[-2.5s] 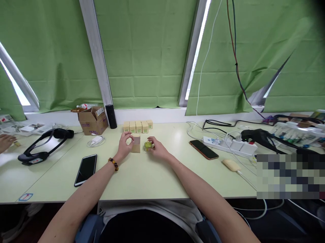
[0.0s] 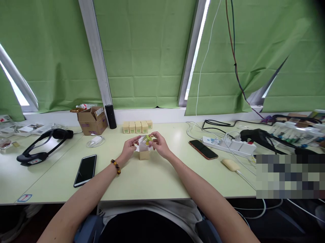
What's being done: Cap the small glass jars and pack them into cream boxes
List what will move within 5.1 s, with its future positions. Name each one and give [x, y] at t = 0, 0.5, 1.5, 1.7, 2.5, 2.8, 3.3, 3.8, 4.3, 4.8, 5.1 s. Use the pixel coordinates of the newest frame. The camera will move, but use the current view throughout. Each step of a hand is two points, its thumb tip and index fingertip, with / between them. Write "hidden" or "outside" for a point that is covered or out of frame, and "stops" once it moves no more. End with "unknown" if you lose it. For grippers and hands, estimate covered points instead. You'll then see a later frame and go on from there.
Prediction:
small yellow-green glass jar: [148, 141] [145, 147] [144, 149] hidden hidden hidden hidden hidden hidden hidden hidden
left hand: [136, 149]/[141, 137] [136, 149]/[141, 137] [136, 149]/[141, 137] [136, 148]/[141, 137] [141, 144]/[140, 137] [142, 146]/[140, 138] [141, 146]/[139, 139] [141, 146]/[137, 138] [141, 146]/[139, 144] stops
right hand: [148, 141]/[151, 137] [146, 150]/[146, 146] [144, 147]/[143, 148] [149, 140]/[149, 141] [150, 146]/[150, 140] [148, 145]/[149, 140] [145, 145]/[148, 141] [144, 146]/[147, 141] [144, 146]/[146, 141] [148, 143]/[146, 143] [146, 147]/[145, 147]

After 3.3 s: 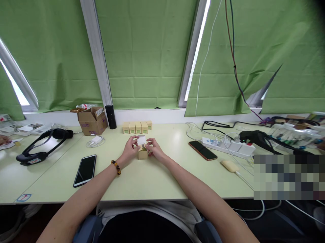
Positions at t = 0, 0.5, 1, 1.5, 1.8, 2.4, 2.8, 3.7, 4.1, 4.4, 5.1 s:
small cream cardboard box: [143, 152] [143, 152] [143, 152] [143, 153] [142, 153] [142, 153] [142, 153] [142, 148] [143, 148] [143, 148] [146, 145]
left hand: [141, 147]/[139, 139] [141, 147]/[137, 139] [141, 146]/[139, 144] [139, 147]/[139, 147] [139, 147]/[141, 146] [139, 150]/[139, 150] [139, 150]/[140, 151] [133, 149]/[138, 145] [139, 149]/[138, 148] [140, 151]/[138, 153] [136, 151]/[138, 152]
right hand: [145, 145]/[147, 142] [144, 146]/[147, 141] [144, 146]/[146, 141] [148, 143]/[146, 143] [146, 147]/[145, 147] [147, 150]/[146, 152] [147, 152]/[147, 154] [150, 151]/[148, 146] [150, 148]/[149, 145] [151, 149]/[149, 148] [148, 148]/[148, 139]

